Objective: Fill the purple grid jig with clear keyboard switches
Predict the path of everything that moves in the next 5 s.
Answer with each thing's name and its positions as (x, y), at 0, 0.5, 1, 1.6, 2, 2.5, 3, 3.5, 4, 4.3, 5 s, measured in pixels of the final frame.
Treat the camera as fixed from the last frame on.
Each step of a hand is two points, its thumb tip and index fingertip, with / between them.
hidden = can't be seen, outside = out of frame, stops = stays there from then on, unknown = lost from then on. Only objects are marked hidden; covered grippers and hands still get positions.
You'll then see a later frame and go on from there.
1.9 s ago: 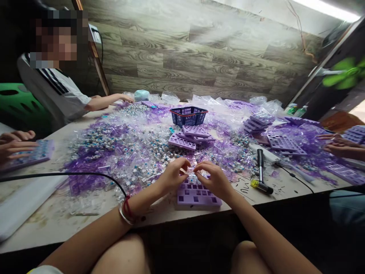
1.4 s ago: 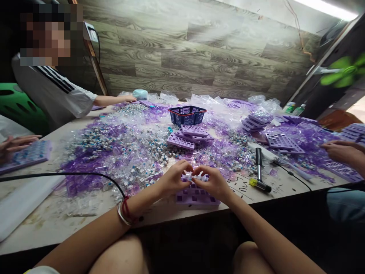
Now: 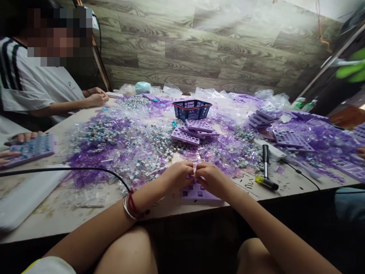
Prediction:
purple grid jig: (201, 190) (201, 190) (201, 190) (202, 195) (206, 191) (198, 216) (197, 223) (203, 200) (202, 193) (203, 196) (201, 196)
left hand: (194, 177)/(195, 181) (193, 178)/(190, 183) (194, 179)/(189, 183) (194, 184)/(195, 175) (195, 180)/(201, 169) (194, 211)/(195, 180) (195, 208)/(193, 187) (92, 212)/(109, 197) (89, 176)/(98, 170) (92, 195)/(64, 186) (98, 198)/(97, 192)
right hand: (198, 175)/(196, 183) (198, 175)/(198, 183) (198, 177)/(196, 184) (204, 179)/(197, 177) (200, 176)/(197, 167) (191, 200)/(193, 193) (187, 204)/(191, 196) (198, 185)/(196, 178) (197, 177)/(197, 172) (196, 179)/(196, 175) (195, 178)/(195, 174)

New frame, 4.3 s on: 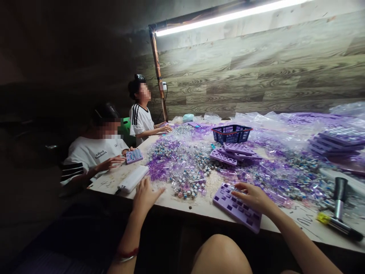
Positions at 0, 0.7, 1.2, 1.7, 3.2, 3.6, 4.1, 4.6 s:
purple grid jig: (238, 206) (236, 205) (234, 201) stops
handful of clear keyboard switches: hidden hidden (160, 191) hidden (193, 161) (202, 165) (202, 173) (204, 174)
left hand: (161, 182)/(150, 173) (164, 185)/(163, 182) (162, 188)/(163, 188) (163, 185)/(163, 190) (192, 154)/(191, 155) (205, 161)/(205, 158) (212, 167)/(211, 166) (211, 166)/(208, 170)
right hand: (232, 191)/(233, 189) (231, 190)/(232, 188) (231, 187)/(231, 185) (216, 168)/(215, 165) (230, 185)/(229, 182) (233, 186)/(230, 184) (226, 190)/(220, 188) (227, 189)/(224, 190)

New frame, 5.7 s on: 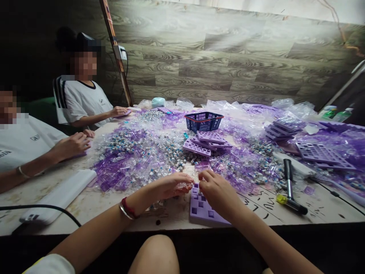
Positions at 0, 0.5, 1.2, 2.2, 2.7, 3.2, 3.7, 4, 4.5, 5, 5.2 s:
handful of clear keyboard switches: (182, 186) (181, 188) (184, 191) hidden hidden hidden hidden hidden hidden hidden (169, 163)
left hand: (195, 183)/(192, 183) (195, 184)/(193, 185) (199, 189)/(195, 188) (201, 194)/(202, 188) (199, 193)/(200, 190) (199, 192)/(196, 196) (200, 193)/(198, 196) (199, 192)/(200, 196) (197, 179)/(197, 180) unknown
right hand: (205, 187)/(201, 190) (205, 187)/(200, 189) (195, 190)/(195, 189) (205, 190)/(203, 191) (204, 191)/(202, 194) (202, 191)/(205, 200) (204, 190)/(205, 201) (204, 193)/(204, 201) (203, 184)/(199, 184) (185, 169)/(180, 171) (186, 169)/(181, 172)

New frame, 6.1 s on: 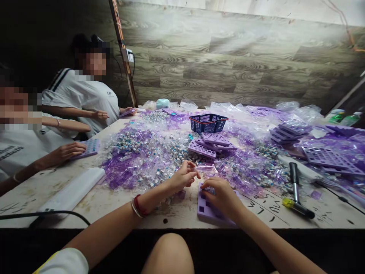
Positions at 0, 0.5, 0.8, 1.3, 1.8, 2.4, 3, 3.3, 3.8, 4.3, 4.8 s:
left hand: (199, 172)/(195, 168) (203, 177)/(198, 174) (201, 176)/(197, 175) (202, 178)/(198, 176) (204, 188)/(205, 186) (202, 190)/(204, 186) (203, 190)/(204, 189) (203, 191)/(201, 192) (203, 192)/(201, 189) unknown

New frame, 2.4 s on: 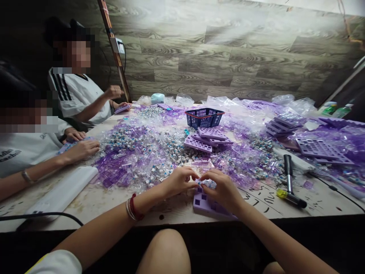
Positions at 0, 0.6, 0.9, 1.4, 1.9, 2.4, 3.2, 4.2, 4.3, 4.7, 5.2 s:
purple grid jig: (214, 201) (214, 201) (214, 201) (214, 201) (214, 201) (214, 201) (214, 201) (209, 195) stops
right hand: (203, 184)/(201, 183) (201, 185)/(201, 190) (202, 184)/(199, 189) unknown

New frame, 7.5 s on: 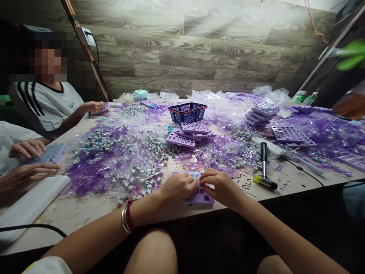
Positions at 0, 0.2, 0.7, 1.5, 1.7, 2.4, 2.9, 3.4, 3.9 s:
left hand: (195, 186)/(193, 187) (193, 186)/(193, 188) (195, 192)/(192, 198) (193, 185)/(197, 183) (198, 184)/(194, 186) (198, 187)/(195, 191) (193, 184)/(193, 186) (193, 183)/(198, 181) (178, 166)/(181, 164)
right hand: (201, 184)/(199, 189) (202, 184)/(202, 192) (199, 187)/(201, 196) (203, 183)/(198, 185) (200, 182)/(204, 185) (201, 186)/(208, 175) (216, 162)/(215, 163) (218, 158)/(214, 159) (211, 163)/(208, 160)

